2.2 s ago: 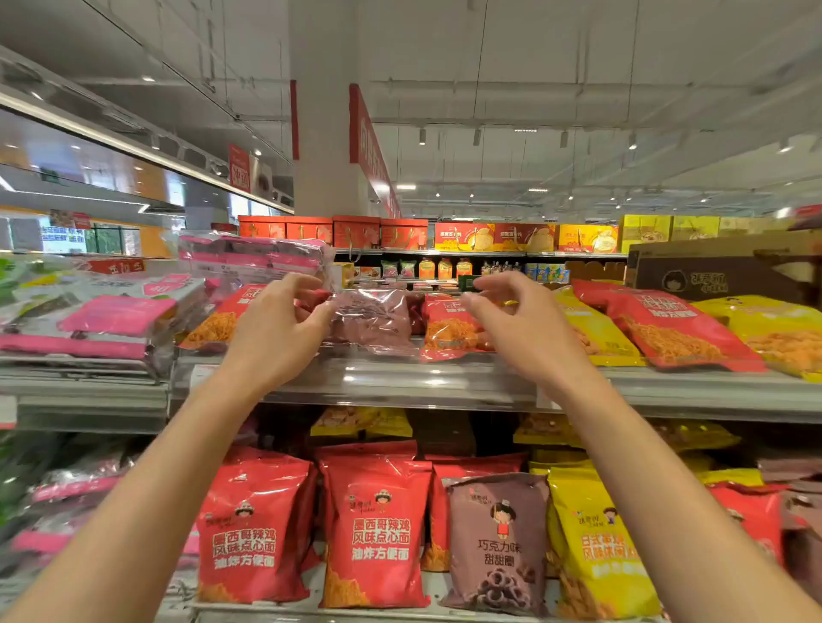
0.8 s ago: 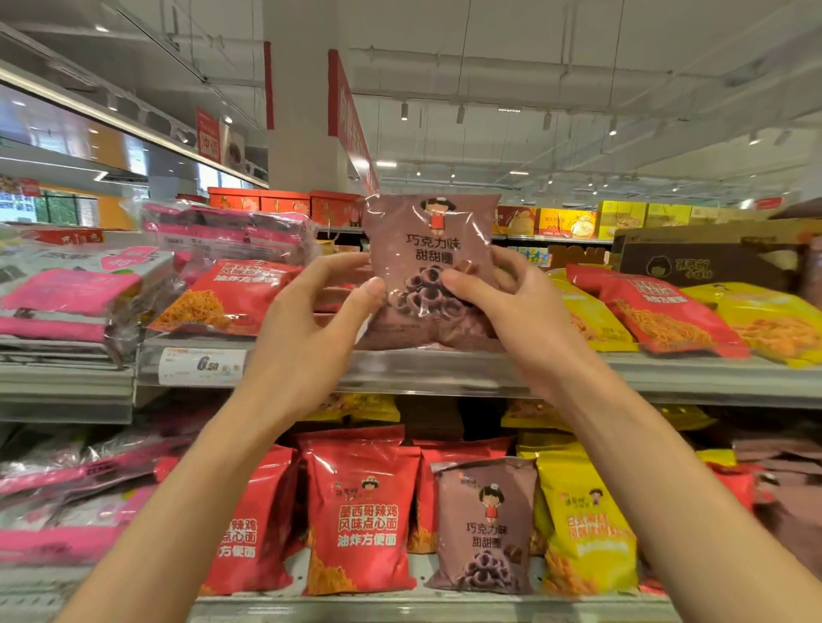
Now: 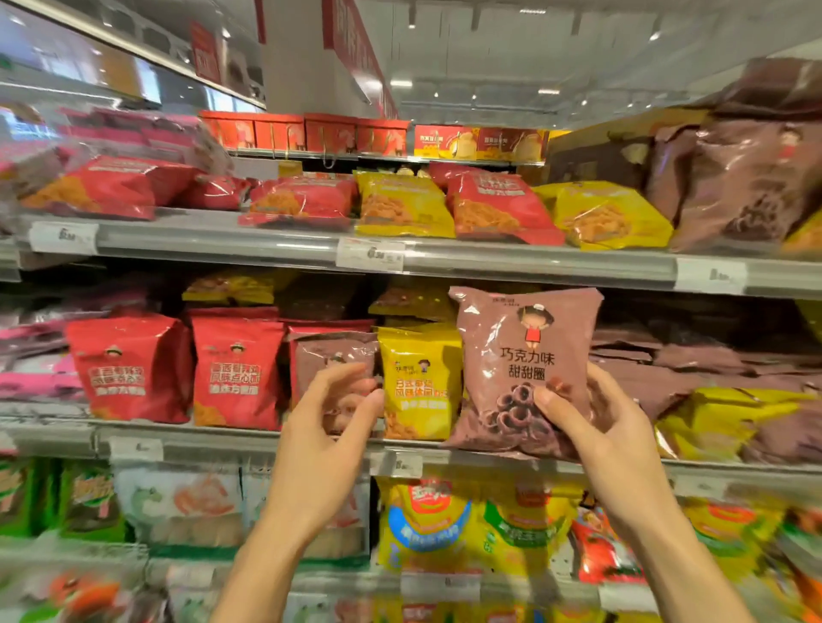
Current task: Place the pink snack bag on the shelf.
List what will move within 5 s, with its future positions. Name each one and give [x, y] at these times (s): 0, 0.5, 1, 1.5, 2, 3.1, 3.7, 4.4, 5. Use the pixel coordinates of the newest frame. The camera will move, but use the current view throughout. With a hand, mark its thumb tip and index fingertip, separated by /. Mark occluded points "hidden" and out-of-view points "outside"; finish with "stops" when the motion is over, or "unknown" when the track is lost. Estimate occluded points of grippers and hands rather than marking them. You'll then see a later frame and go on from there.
pink chocolate donut snack bag: [524, 370] [675, 362] [769, 343] outside outside outside outside outside outside
yellow noodle snack bag: [807, 236] [807, 236] [807, 236] [807, 236] [807, 236] outside outside [821, 224] [644, 349]
left hand: [380, 398]/[374, 371] [500, 354]/[496, 332] [608, 332]/[599, 310] outside/[820, 284] outside outside outside/[820, 203] outside/[789, 221] [691, 369]/[665, 353]
right hand: [536, 400]/[547, 361] [696, 394]/[711, 356] [793, 374]/[808, 336] outside outside outside outside outside [809, 384]/[803, 375]

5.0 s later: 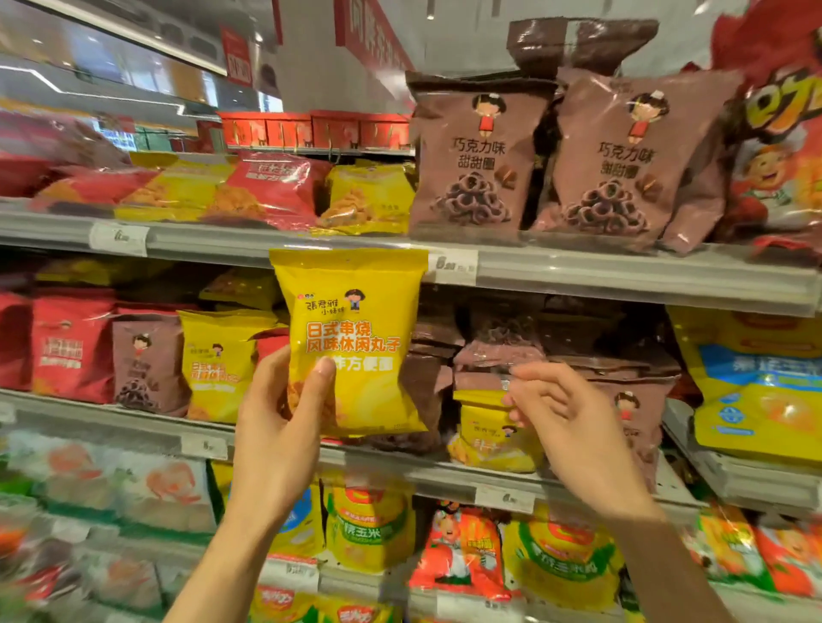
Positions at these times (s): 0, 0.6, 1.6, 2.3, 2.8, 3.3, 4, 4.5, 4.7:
yellow noodle snack bag: [349, 340] [99, 269] [128, 132] [112, 138] [235, 156] [245, 172] [77, 171] stops
red noodle snack bag: [272, 189] [272, 189] [264, 187] [272, 142] [340, 161] [333, 161] [189, 177] [36, 173] [3, 143]
left hand: [323, 360]/[321, 343] [70, 287]/[95, 277] [98, 113]/[109, 125] [94, 120]/[95, 134] [235, 139]/[220, 149] [220, 145]/[226, 142] [15, 184]/[19, 172] outside outside
right hand: [512, 388]/[511, 378] [281, 337]/[276, 329] [243, 171]/[284, 197] [256, 125]/[284, 121] [324, 139]/[361, 136] [318, 143]/[355, 142] [161, 171]/[205, 163] outside/[41, 162] outside/[17, 123]

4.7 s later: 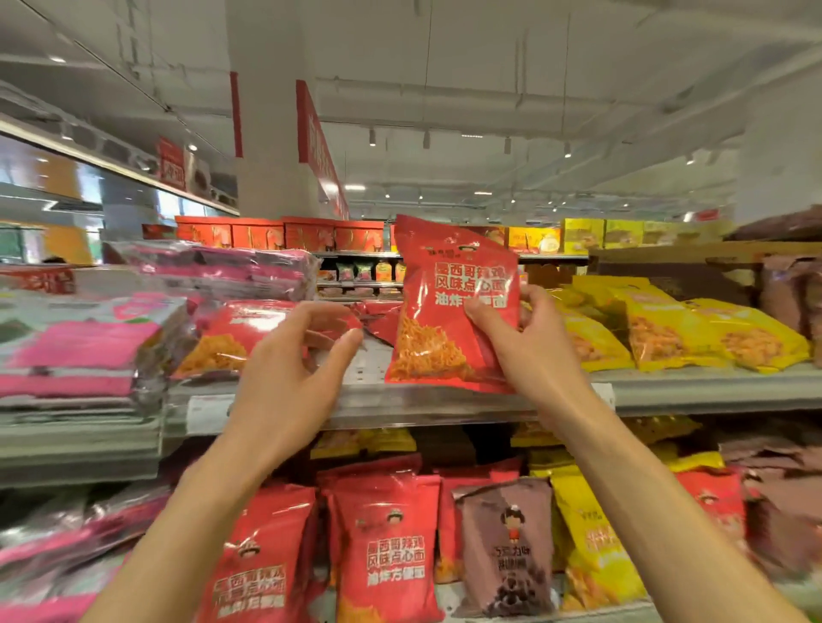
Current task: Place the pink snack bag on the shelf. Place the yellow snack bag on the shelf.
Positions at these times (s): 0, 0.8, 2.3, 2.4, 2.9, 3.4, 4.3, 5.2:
red noodle snack bag: [455, 306] [359, 334] [373, 336] [373, 336] [373, 336] [373, 336] [373, 336] hidden
pink chocolate donut snack bag: [506, 547] [506, 547] [506, 547] [506, 547] [504, 543] [495, 529] outside outside
left hand: [358, 331]/[356, 316] [278, 335]/[277, 323] outside/[314, 614] [349, 618]/[348, 601] [476, 554]/[452, 512] [471, 540]/[449, 496] outside/[535, 622] outside
right hand: [466, 298]/[494, 286] [349, 334]/[361, 311] [536, 595]/[529, 588] [556, 597]/[549, 588] [535, 557]/[544, 538] [520, 545]/[518, 531] outside outside

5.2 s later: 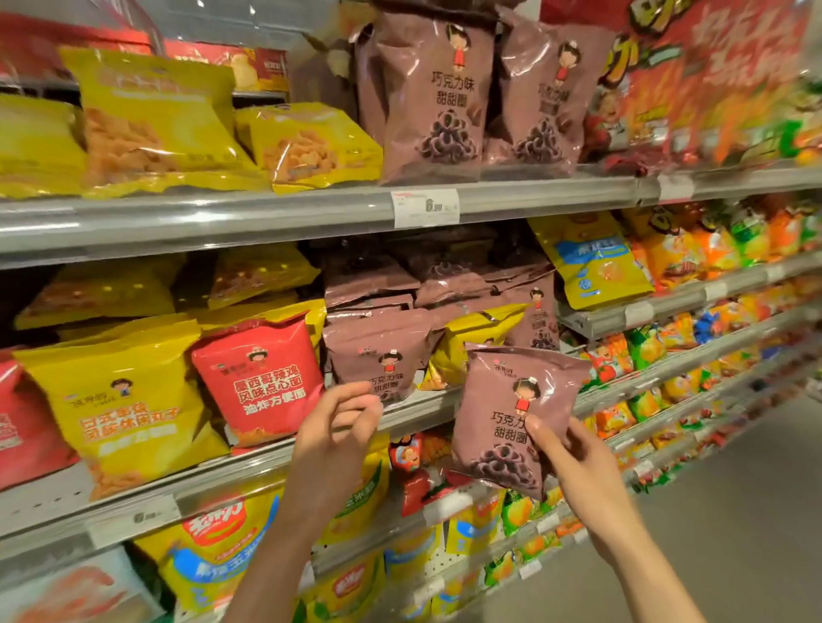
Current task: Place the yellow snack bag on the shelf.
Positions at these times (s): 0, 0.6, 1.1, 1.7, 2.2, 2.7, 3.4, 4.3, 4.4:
pink chocolate donut snack bag: [516, 419] [571, 361] [575, 347] [538, 335] [482, 313] [472, 335] stops
yellow noodle snack bag: [475, 340] [475, 340] [481, 343] [474, 350] [442, 354] [442, 358] [433, 401] [137, 489] [132, 476]
left hand: [373, 409]/[375, 391] [459, 363]/[439, 345] [488, 339]/[458, 342] [477, 335]/[437, 349] [437, 341]/[407, 359] [442, 342]/[405, 359] [421, 397]/[398, 408] [106, 478]/[86, 486] [104, 463]/[79, 476]
right hand: [531, 423]/[525, 414] [587, 362]/[576, 357] [586, 345]/[587, 360] [544, 329]/[536, 332] [493, 310]/[492, 305] [483, 333]/[481, 321] [495, 390]/[494, 388] [318, 431]/[315, 429] [306, 403]/[314, 389]

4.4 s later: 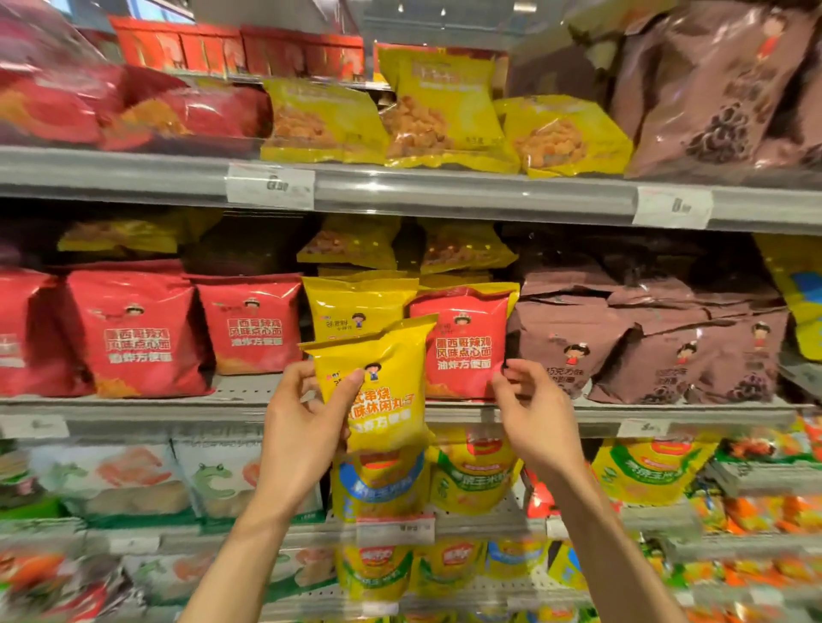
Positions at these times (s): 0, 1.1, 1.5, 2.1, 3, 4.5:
yellow noodle snack bag: [372, 388] [363, 363] [441, 342] [465, 348] [470, 341] [470, 341]
red noodle snack bag: [460, 344] [486, 351] [552, 360] [558, 370] [463, 394] [236, 339]
left hand: [357, 372]/[337, 376] [348, 343]/[330, 344] [432, 313]/[402, 327] [463, 325]/[432, 341] [333, 397]/[331, 388] [150, 354]/[139, 303]
right hand: [496, 373]/[502, 364] [504, 356]/[507, 354] [568, 366]/[571, 354] [573, 374]/[575, 362] [477, 397]/[478, 383] [239, 331]/[267, 325]

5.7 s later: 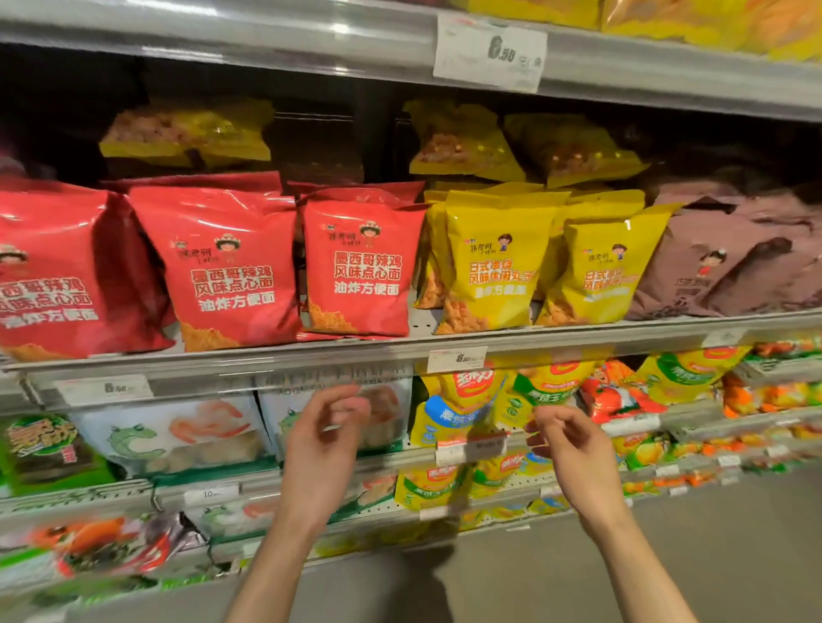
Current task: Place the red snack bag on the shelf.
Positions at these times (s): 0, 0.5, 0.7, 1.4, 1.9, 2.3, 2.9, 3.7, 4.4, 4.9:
yellow and blue corn pouch: [459, 405] [459, 405] [459, 405] [459, 405] [459, 405] [455, 400] [461, 406] [495, 409] [632, 398] [697, 392]
left hand: [359, 411]/[364, 398] [506, 397]/[500, 388] [520, 402]/[523, 390] [466, 394]/[473, 386] [460, 391]/[433, 381] [452, 372]/[430, 361] [447, 373]/[438, 389] [491, 395]/[485, 406] [702, 414]/[674, 406] [797, 392]/[748, 384]
right hand: [544, 420]/[533, 418] [624, 395]/[619, 402] [641, 395]/[637, 399] [573, 386]/[570, 386] [579, 376]/[571, 375] [528, 365]/[521, 369] [528, 357]/[525, 381] [581, 371]/[581, 401] [745, 343]/[742, 374] [820, 351]/[809, 358]

